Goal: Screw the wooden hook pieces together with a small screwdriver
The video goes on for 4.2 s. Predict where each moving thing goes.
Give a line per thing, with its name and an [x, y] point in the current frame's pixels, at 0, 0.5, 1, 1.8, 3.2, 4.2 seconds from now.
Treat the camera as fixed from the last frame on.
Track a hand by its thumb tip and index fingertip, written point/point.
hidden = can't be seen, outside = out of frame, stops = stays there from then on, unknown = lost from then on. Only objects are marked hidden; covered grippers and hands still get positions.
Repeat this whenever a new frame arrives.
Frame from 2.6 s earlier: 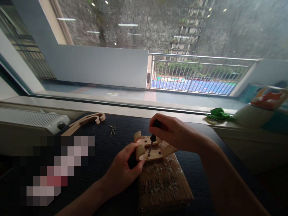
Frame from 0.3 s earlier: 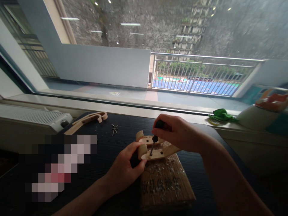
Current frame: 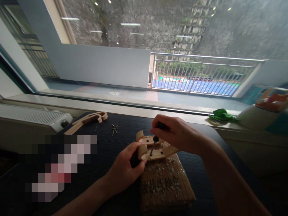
small black-handled screwdriver: [156, 138] [156, 138] [156, 139] [154, 139] [150, 138] [149, 141]
right hand: [154, 131]/[156, 132] [155, 130]/[158, 132] [156, 132]/[156, 133] [161, 137]/[157, 141] [152, 139]/[158, 148] [153, 139]/[157, 146]

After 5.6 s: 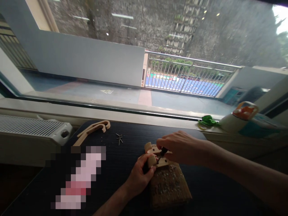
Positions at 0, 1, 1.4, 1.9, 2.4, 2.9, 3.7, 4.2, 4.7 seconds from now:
right hand: [167, 152]/[164, 152] [164, 153]/[164, 154] [169, 155]/[166, 157] [164, 152]/[166, 153] [166, 151]/[165, 154] [167, 152]/[165, 155] [168, 151]/[166, 154] [161, 162]/[161, 161] [161, 145]/[163, 147]

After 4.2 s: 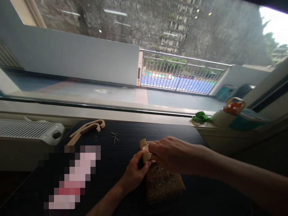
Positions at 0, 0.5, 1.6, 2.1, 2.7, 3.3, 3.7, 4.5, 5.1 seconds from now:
small black-handled screwdriver: [156, 148] [155, 147] [157, 154] [156, 151] stops
right hand: [154, 156]/[155, 156] [155, 141]/[157, 143] [159, 152]/[159, 154] [158, 151]/[155, 154] [160, 149]/[157, 148] [159, 148]/[156, 151] [156, 149]/[155, 147] [160, 147]/[158, 147] [159, 146]/[160, 147]

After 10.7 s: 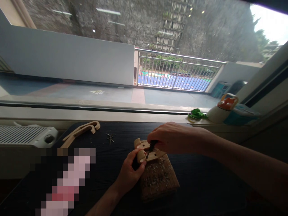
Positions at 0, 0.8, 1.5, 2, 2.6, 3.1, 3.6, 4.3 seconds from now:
right hand: [159, 144]/[159, 149] [157, 145]/[159, 150] [160, 144]/[160, 149] [154, 146]/[154, 149] [150, 145]/[151, 148] [154, 145]/[152, 149] [154, 146]/[150, 150] [152, 146]/[153, 147]

